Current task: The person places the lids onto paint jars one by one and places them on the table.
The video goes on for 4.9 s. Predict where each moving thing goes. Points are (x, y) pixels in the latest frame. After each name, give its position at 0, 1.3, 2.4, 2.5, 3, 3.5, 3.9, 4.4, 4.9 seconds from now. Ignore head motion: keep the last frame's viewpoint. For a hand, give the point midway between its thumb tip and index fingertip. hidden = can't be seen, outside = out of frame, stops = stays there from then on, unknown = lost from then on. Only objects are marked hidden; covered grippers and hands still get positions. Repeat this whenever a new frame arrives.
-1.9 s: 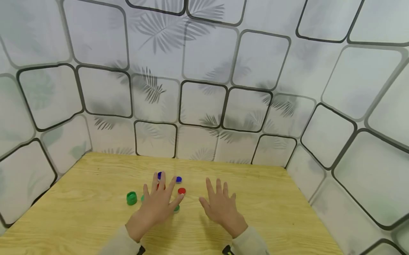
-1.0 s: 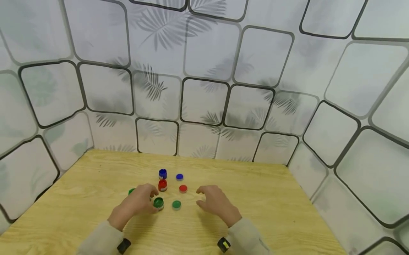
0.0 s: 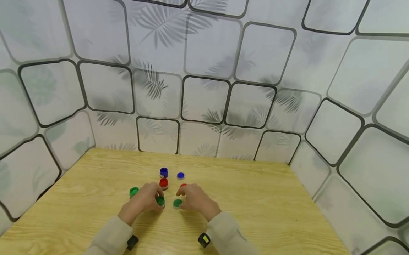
dark green paint jar: (160, 202) (162, 198) (167, 198) (168, 198) (168, 198) (168, 197) (169, 200) stops
dark green lid: (178, 203) (176, 205) (183, 195) (183, 194) (177, 193) (175, 195) (174, 197) (174, 199) (174, 201)
left hand: (163, 204) (165, 201) (170, 202) (170, 202) (171, 203) (172, 203) (172, 205) stops

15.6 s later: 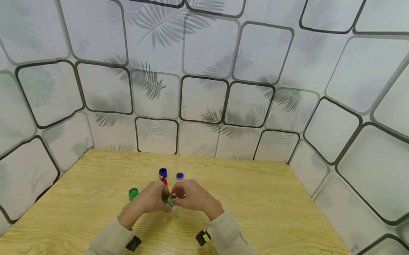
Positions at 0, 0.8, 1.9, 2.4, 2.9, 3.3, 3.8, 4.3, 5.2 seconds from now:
dark green paint jar: (168, 201) (168, 201) (168, 200) (168, 199) (168, 200) (169, 200) (170, 200) (171, 202) (183, 200)
dark green lid: (173, 198) (172, 198) (173, 198) (173, 197) (174, 197) (174, 198) (172, 198) (173, 201) (183, 197)
left hand: (172, 207) (172, 206) (172, 206) (171, 205) (173, 205) (174, 206) (171, 204) (172, 206) (182, 201)
right hand: (171, 199) (171, 198) (171, 199) (171, 200) (171, 199) (171, 200) (178, 202) (183, 210) (190, 204)

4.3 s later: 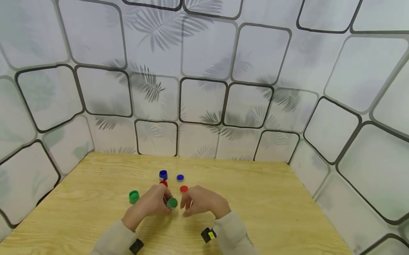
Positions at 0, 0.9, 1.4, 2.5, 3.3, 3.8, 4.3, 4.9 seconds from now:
dark green paint jar: (171, 204) (183, 202) stops
dark green lid: (173, 203) (183, 199) stops
light green paint jar: (134, 197) (134, 197) (134, 197) (133, 196) (133, 194) (133, 188) (131, 186) (136, 186)
light green lid: hidden (148, 196) (148, 196) (148, 196) (148, 196) (148, 197) (145, 196) (151, 205)
left hand: (173, 208) (183, 203) (182, 201) (134, 195) (135, 196) (135, 191) (133, 190) (138, 190)
right hand: (183, 212) (190, 206) (190, 208) (182, 211) (173, 207) (147, 199) (142, 198) (149, 207)

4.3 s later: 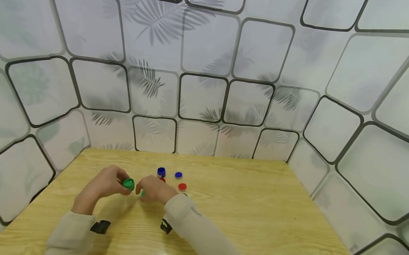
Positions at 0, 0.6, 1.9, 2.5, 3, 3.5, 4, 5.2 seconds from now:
light green paint jar: (128, 184) (134, 184) (153, 191) (157, 192) (159, 193) (160, 194) (160, 194) (163, 197)
light green lid: (143, 194) (149, 203) (170, 200) (172, 198) (172, 197) (173, 196) (173, 195) (167, 193)
left hand: (131, 188) (136, 187) (156, 195) (160, 197) (161, 199) (162, 199) (162, 199) (165, 202)
right hand: (140, 196) (147, 205) (168, 203) (169, 200) (170, 199) (170, 199) (170, 197) (165, 195)

